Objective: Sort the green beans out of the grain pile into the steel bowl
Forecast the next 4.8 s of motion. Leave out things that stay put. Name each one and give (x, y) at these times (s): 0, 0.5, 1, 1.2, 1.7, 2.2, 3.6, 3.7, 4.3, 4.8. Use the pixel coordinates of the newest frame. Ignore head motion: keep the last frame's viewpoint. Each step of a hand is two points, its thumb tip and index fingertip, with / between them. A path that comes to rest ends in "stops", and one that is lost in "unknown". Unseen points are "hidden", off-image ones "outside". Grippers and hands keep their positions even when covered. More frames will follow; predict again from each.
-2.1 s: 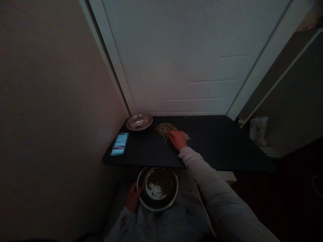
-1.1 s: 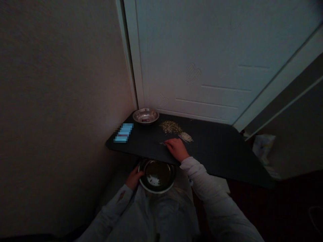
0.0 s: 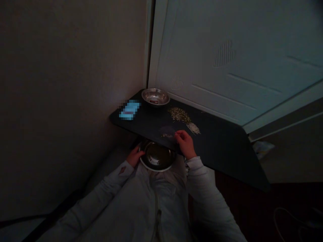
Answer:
clear plastic scraper: (168, 132) (167, 137) (167, 136) (167, 136) (166, 136) (166, 137) (187, 131) (187, 131) (186, 133) (184, 137)
right hand: (176, 135)/(175, 135) (174, 137)/(173, 137) (175, 137)/(173, 136) (174, 137)/(173, 136) (173, 138)/(172, 137) (174, 138)/(173, 137) (195, 132)/(193, 130) (195, 133)/(193, 131) (194, 134)/(192, 133) (192, 138)/(190, 137)

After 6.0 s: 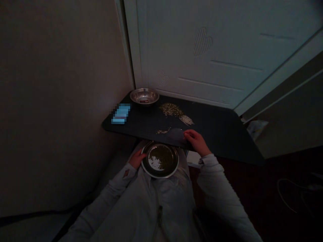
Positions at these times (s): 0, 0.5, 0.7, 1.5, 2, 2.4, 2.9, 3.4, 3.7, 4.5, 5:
steel bowl with green beans: (160, 159) (158, 156) (158, 155) (157, 153) stops
clear plastic scraper: (177, 134) (174, 132) (171, 133) (164, 130) (163, 131) (164, 133) (166, 131) (166, 132) (164, 132) (161, 133) (160, 136)
left hand: (148, 154)/(149, 148) (147, 153)/(147, 146) (145, 152)/(146, 146) stops
right hand: (185, 135)/(183, 135) (181, 133)/(180, 133) (178, 134)/(177, 134) (172, 128)/(171, 129) (171, 131)/(170, 131) (172, 131)/(171, 132) (173, 130)/(172, 131) (174, 130)/(173, 131) (172, 131)/(171, 132) (169, 133)/(167, 133) (168, 135)/(167, 135)

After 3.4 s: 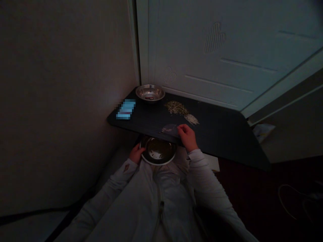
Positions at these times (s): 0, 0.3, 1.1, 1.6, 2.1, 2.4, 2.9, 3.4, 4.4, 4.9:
clear plastic scraper: (171, 130) (169, 130) (166, 131) (165, 134) (170, 129) (170, 130) (170, 129) (170, 131) (167, 133) (163, 132)
right hand: (179, 129)/(177, 130) (177, 129)/(176, 130) (174, 131)/(172, 131) (173, 133)/(171, 133) (178, 130)/(178, 131) (178, 130)/(177, 131) (178, 129)/(177, 131) (178, 131)/(177, 132) (176, 133)/(175, 134) (171, 133)/(170, 134)

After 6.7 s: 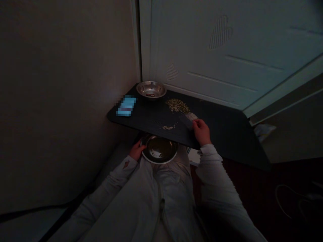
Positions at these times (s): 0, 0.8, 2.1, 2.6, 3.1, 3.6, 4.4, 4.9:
steel bowl with green beans: (159, 147) (159, 148) (162, 154) stops
clear plastic scraper: (187, 121) (187, 123) (179, 137) (176, 122) (174, 127) (174, 127) (167, 127) (176, 121)
right hand: (194, 122)/(193, 122) (194, 124)/(192, 123) (188, 137)/(185, 137) (185, 122)/(182, 122) (181, 125)/(179, 125) (181, 125)/(179, 126) (175, 127)/(173, 127) (183, 122)/(182, 123)

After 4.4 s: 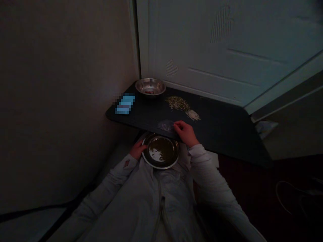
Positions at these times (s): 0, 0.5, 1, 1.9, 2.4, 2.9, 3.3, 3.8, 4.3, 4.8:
clear plastic scraper: (167, 126) (176, 120) (173, 123) (174, 124) (168, 127) (174, 124) (174, 125) (171, 129) (179, 123) (177, 123)
right hand: (175, 126)/(173, 126) (183, 121)/(182, 121) (180, 121)/(178, 123) (182, 123)/(180, 124) (176, 127)/(175, 128) (183, 122)/(181, 124) (183, 124)/(181, 125) (179, 127)/(178, 128) (187, 122)/(186, 123) (186, 122)/(184, 124)

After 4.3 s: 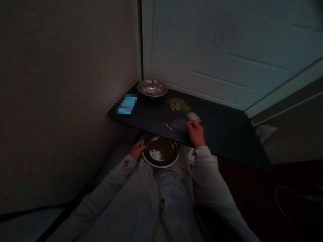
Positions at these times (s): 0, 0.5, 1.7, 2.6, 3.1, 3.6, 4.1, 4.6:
clear plastic scraper: (180, 124) (178, 125) (177, 128) (174, 129) (172, 130) (173, 130) (175, 125) (174, 126)
right hand: (188, 124)/(187, 125) (187, 124)/(185, 126) (185, 126)/(183, 128) (183, 128)/(181, 129) (180, 129)/(179, 130) (181, 128)/(180, 129) (184, 123)/(182, 124) (183, 125)/(181, 126)

